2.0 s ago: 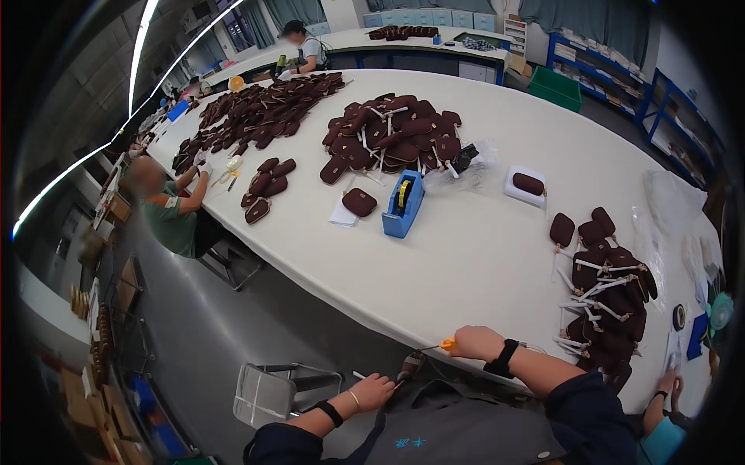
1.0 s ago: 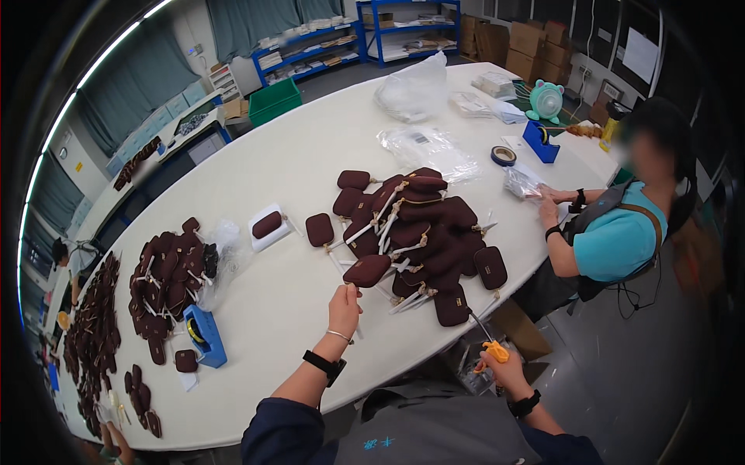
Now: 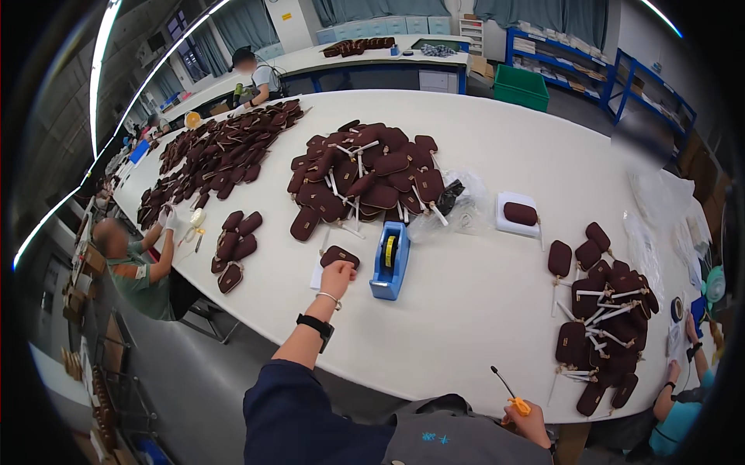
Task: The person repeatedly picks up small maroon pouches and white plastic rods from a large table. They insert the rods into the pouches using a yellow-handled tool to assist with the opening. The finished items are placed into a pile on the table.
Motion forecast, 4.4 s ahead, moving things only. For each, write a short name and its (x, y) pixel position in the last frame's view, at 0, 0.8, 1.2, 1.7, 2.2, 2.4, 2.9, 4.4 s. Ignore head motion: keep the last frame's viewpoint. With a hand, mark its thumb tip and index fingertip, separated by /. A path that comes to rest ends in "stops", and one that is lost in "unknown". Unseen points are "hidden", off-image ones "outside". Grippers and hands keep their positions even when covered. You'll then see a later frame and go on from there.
yellow-handled air gun tool: (518, 403) (513, 393) (507, 379) (442, 417) (468, 423) (532, 394) (580, 443) (513, 393)
maroon pouch with white strap: (327, 206) (324, 202) (323, 223) (376, 452) (418, 451) (438, 440) (587, 329) (582, 331)
left hand: (349, 264)/(353, 266) (341, 212)/(340, 219) (315, 243)/(322, 245) (379, 448)/(375, 449) (405, 448)/(406, 447) (423, 436)/(420, 434) (572, 361)/(566, 353) (340, 200)/(339, 197)
right hand: (508, 409)/(509, 411) (501, 399)/(504, 402) (496, 387)/(500, 389) (446, 428)/(464, 416) (472, 435)/(493, 425) (528, 405)/(532, 410) (571, 445)/(569, 446) (503, 397)/(503, 403)

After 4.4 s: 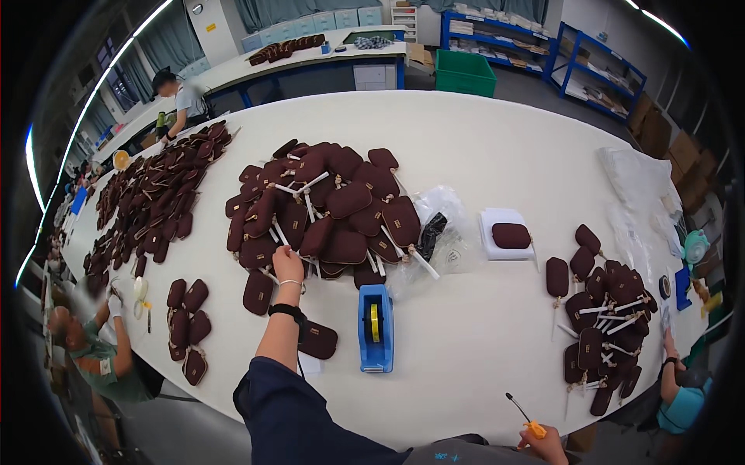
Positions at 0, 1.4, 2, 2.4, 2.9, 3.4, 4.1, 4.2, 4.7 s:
yellow-handled air gun tool: (533, 427) (521, 428) (515, 426) (484, 455) (490, 459) (494, 462) (577, 452) (577, 458) (559, 462)
maroon pouch with white strap: (291, 223) hidden hidden hidden hidden outside (571, 376) (592, 342) (593, 330)
left hand: (292, 252)/(290, 248) (307, 193)/(309, 183) (260, 384)/(266, 375) outside outside outside (589, 389)/(589, 384) (599, 378)/(601, 367) (518, 448)/(513, 435)
right hand: (525, 434)/(525, 437) (511, 432)/(512, 440) (508, 437)/(513, 432) outside/(491, 460) outside outside/(515, 452) (571, 456)/(569, 455) (571, 461)/(569, 460) outside

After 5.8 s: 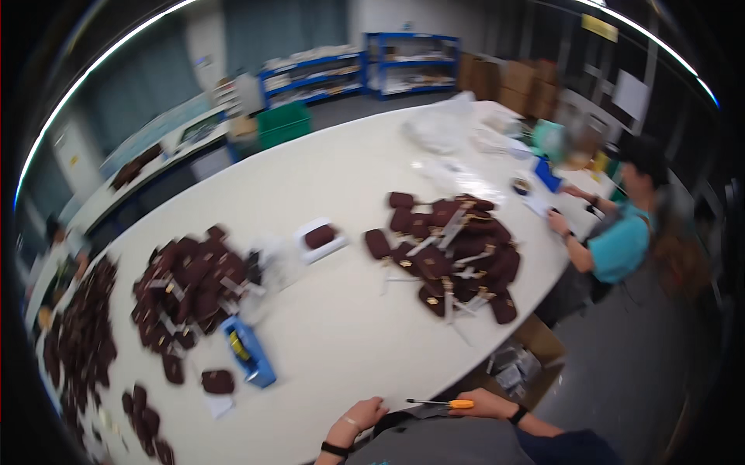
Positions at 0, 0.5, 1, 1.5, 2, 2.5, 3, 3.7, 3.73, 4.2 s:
yellow-handled air gun tool: (458, 403) (456, 397) (436, 388) (412, 377) (387, 364) (407, 445) (409, 424) (539, 360) (541, 363) (528, 394)
maroon pouch with white strap: (232, 271) (232, 271) (248, 266) (248, 266) (240, 342) outside (409, 462) (421, 278) (425, 264) (447, 258)
left hand: (391, 408)/(385, 400) (269, 342)/(273, 344) (266, 281)/(267, 286) (262, 274)/(267, 279) (262, 362)/(273, 362) outside outside (434, 300)/(426, 312) (442, 290)/(433, 301) (452, 397)/(442, 393)
right hand: (455, 414)/(465, 409) (449, 408)/(458, 402) (448, 389)/(451, 386) (446, 377)/(448, 378) (420, 377)/(425, 377) (422, 448)/(418, 443) (426, 431)/(430, 410) (532, 368)/(533, 372) (534, 370)/(535, 374) (523, 400)/(524, 402)

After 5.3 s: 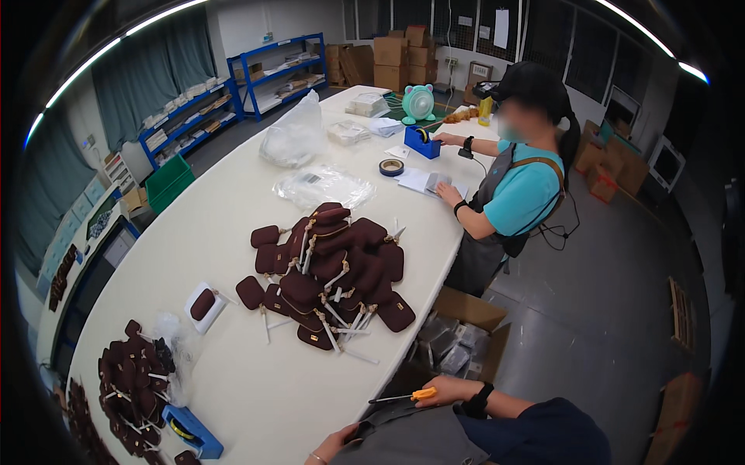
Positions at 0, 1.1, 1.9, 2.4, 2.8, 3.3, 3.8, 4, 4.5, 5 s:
yellow-handled air gun tool: (420, 394) (369, 402) (358, 391) (363, 416) (354, 420) (323, 419) outside outside (345, 457) (358, 375)
maroon pouch with white strap: hidden (96, 387) (95, 375) (106, 371) (116, 399) (140, 450) outside outside outside (314, 454)
left hand: (364, 442)/(362, 426) outside/(214, 463) (130, 402)/(127, 398) (120, 391)/(121, 397) (107, 396)/(113, 398) (156, 464)/outside outside outside outside outside
right hand: (418, 406)/(429, 402) (369, 415)/(373, 407) (384, 407)/(382, 402) (353, 427)/(367, 425) (343, 434)/(363, 431) (321, 434)/(341, 423) outside outside (351, 457)/(350, 432) (362, 389)/(372, 387)

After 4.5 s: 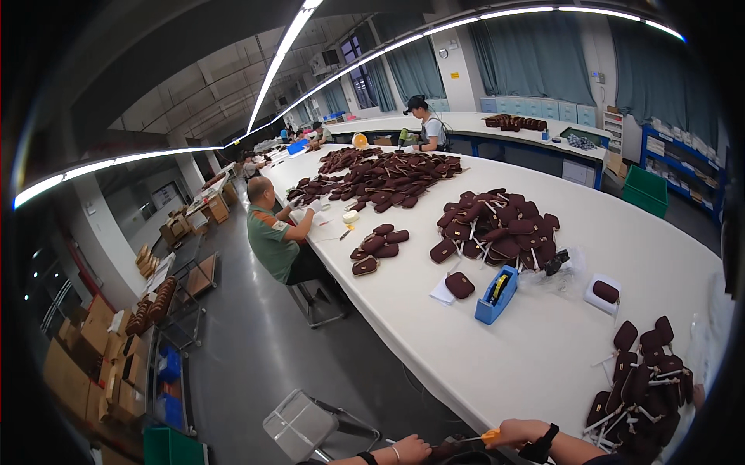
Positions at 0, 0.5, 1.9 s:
yellow-handled air gun tool: (488, 436) (571, 450) (544, 464)
maroon pouch with white strap: (443, 451) (506, 413) (642, 380)
left hand: (422, 461)/(422, 454) (490, 411)/(476, 410) (528, 341)/(526, 337)
right hand: (490, 442)/(512, 443) (560, 455)/(556, 463) outside

